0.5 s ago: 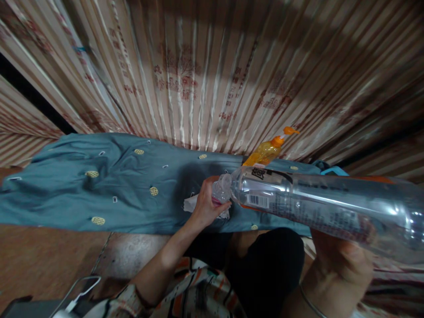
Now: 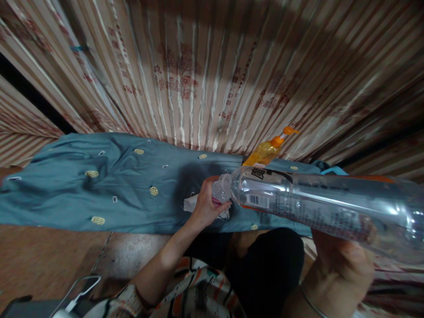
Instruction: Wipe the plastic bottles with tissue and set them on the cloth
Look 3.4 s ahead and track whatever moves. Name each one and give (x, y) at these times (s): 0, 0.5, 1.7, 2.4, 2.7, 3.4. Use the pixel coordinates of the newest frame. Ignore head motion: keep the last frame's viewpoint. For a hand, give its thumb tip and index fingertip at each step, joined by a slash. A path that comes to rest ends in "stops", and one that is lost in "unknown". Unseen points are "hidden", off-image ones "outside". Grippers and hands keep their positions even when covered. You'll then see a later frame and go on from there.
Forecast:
large clear plastic bottle with orange label: (328, 206) (329, 205) (329, 204) (329, 202) (326, 204) (281, 198)
right hand: (327, 233)/(347, 209) (327, 231)/(355, 204) (333, 233)/(361, 215) (334, 232)/(363, 215) (337, 226)/(339, 215) (319, 219)/(296, 197)

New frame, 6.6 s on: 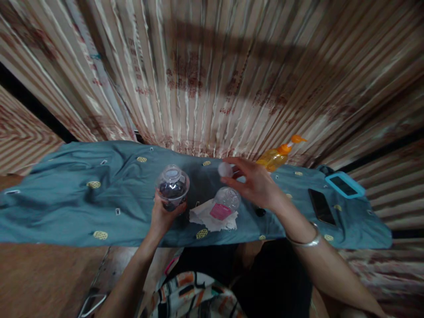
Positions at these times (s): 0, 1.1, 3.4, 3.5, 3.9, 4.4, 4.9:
white bottle cap: (225, 169) (159, 175) (168, 167) stops
small black bottle cap: (260, 211) (260, 211) (260, 211) (260, 211) (261, 212) (251, 193) (234, 192)
left hand: (184, 203)/(167, 191) (188, 203)/(175, 188) (183, 199)/(161, 183) unknown
right hand: (223, 178)/(222, 165) (179, 177)/(173, 178) (271, 205)/(272, 200) (269, 211)/(275, 205) (254, 209)/(259, 203) (246, 200)/(241, 187) (236, 198)/(229, 195)

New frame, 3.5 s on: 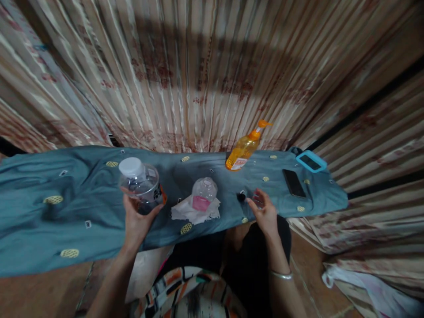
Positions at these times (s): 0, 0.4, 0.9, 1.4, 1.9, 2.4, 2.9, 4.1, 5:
small black bottle cap: (241, 196) (242, 198) (223, 182) (208, 184) (207, 183) (207, 183) (209, 184) (207, 181) (212, 179)
white tissue: (191, 211) (191, 211) (191, 211) (191, 211) (191, 211) (191, 211) (191, 211) (201, 217) (220, 186)
right hand: (246, 196)/(252, 189) (235, 196)/(239, 191) (219, 189)/(215, 178) (210, 189)/(204, 187) (208, 188)/(204, 184) (202, 189)/(207, 183) (207, 192)/(201, 182) (203, 205)/(206, 197) (207, 204)/(219, 179)

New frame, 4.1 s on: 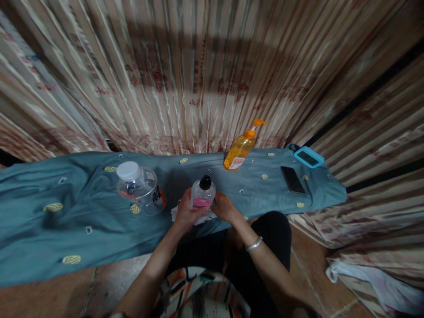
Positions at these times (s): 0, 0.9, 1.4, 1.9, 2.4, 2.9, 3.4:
small clear bottle with pink label: (203, 194) (207, 193) (205, 193) (209, 193) stops
small black bottle cap: (205, 182) (210, 180) (210, 184) (213, 184) stops
white tissue: (201, 217) (217, 186) (210, 177) (212, 197) (219, 191) stops
right hand: (203, 206)/(205, 197) (205, 205)/(217, 179) (210, 190)/(207, 178) (213, 201)/(217, 190) (206, 189)/(213, 177) (216, 203)/(222, 181) (211, 197)/(222, 180)

